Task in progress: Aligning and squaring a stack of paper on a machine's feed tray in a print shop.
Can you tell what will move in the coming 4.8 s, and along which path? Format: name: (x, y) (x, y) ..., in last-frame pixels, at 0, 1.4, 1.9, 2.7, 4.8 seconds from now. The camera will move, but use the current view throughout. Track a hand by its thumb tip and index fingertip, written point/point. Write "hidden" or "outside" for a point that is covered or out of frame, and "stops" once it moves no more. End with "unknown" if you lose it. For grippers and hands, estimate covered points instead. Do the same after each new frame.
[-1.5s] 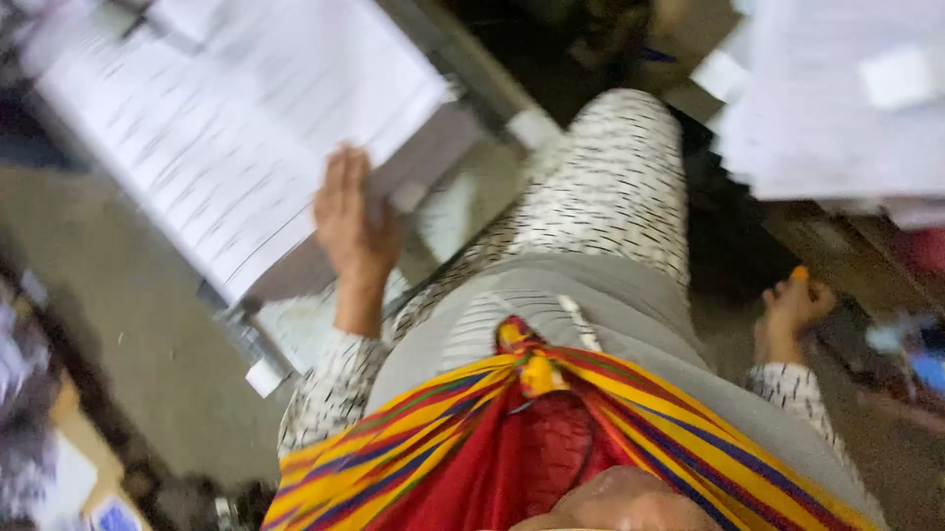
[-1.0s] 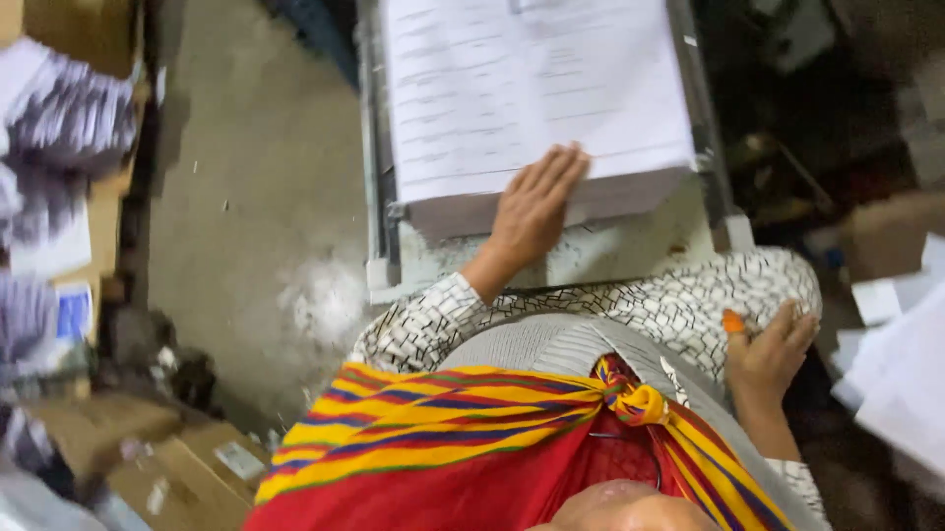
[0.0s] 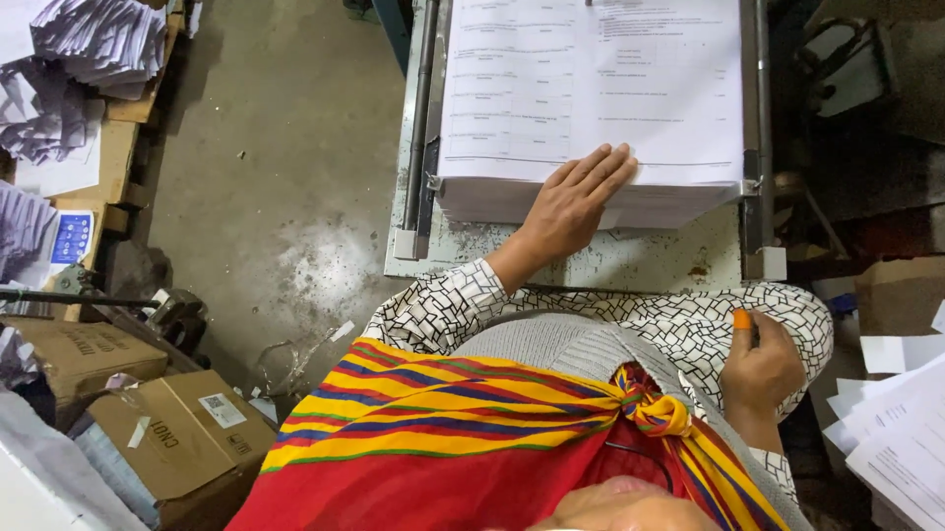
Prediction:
left hand: (589, 195)/(632, 162) (638, 221)/(650, 167) (677, 514)/(746, 509) (671, 502)/(713, 504) (680, 249)/(674, 258)
right hand: (742, 314)/(749, 312) (686, 218)/(693, 171) (691, 214)/(693, 175) (690, 213)/(693, 180) (856, 373)/(861, 359)

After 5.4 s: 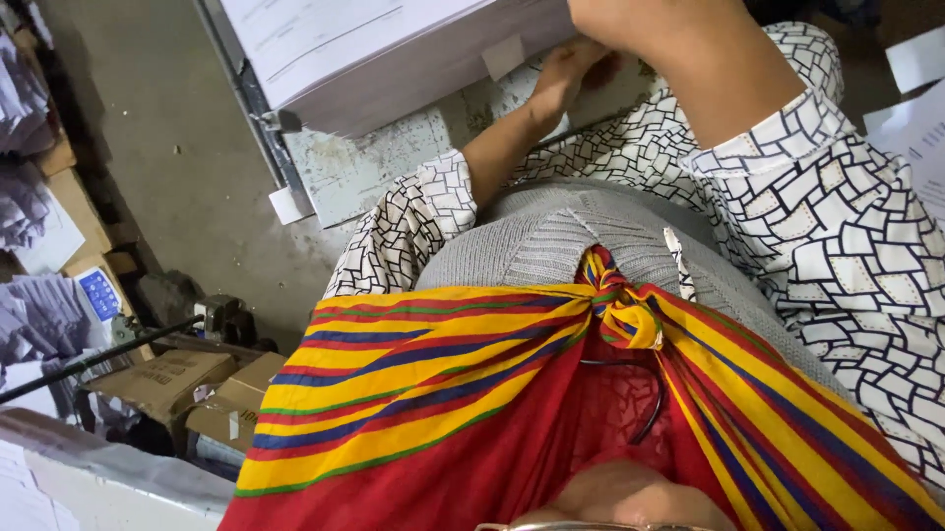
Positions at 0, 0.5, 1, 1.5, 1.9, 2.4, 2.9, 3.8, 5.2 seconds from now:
stack of printed paper sheets: (376, 41) (376, 41) (376, 41) (376, 41) (376, 41) outside outside outside outside
left hand: (609, 39)/(619, 57) (630, 68)/(618, 79) (578, 79)/(595, 72) (432, 286)/(429, 298) (442, 125)/(447, 105) (456, 22)/outside (500, 42)/outside (463, 37)/outside (500, 50)/outside

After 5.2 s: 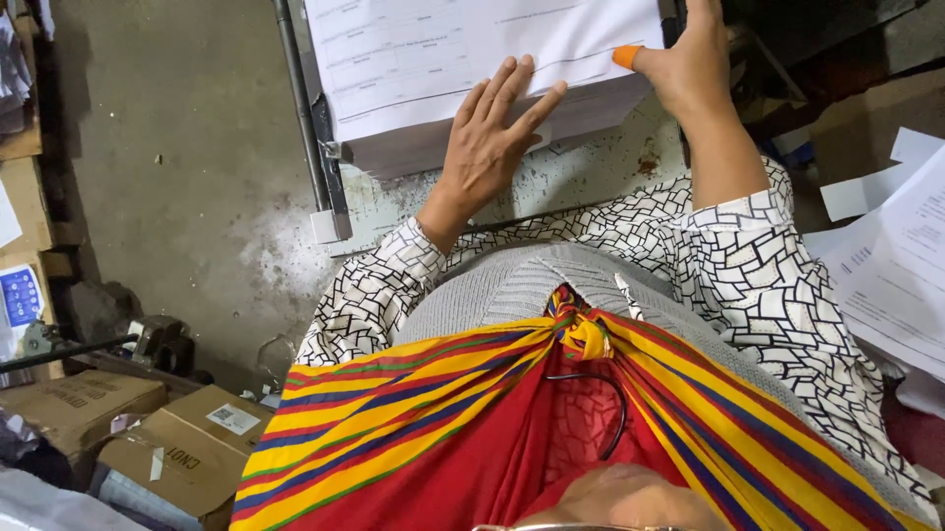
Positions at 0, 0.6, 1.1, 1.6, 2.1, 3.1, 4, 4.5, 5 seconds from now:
right hand: (617, 52)/outside (617, 49)/outside (614, 50)/outside (618, 51)/outside (621, 52)/outside (619, 54)/outside (619, 55)/outside (624, 52)/outside (623, 60)/(668, 2)

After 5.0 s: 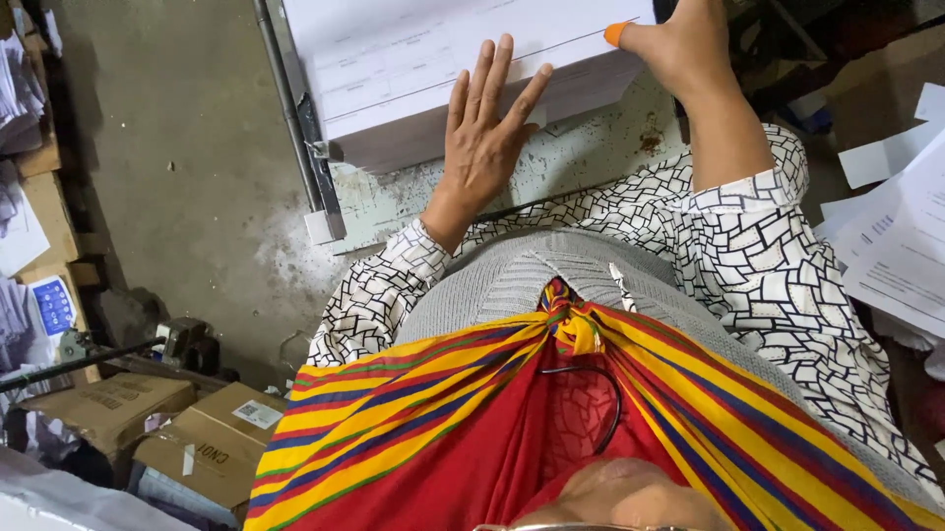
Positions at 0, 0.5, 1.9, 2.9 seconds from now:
left hand: (521, 114)/(543, 68) (533, 115)/(545, 71) (538, 121)/(549, 71) (540, 121)/(550, 73)

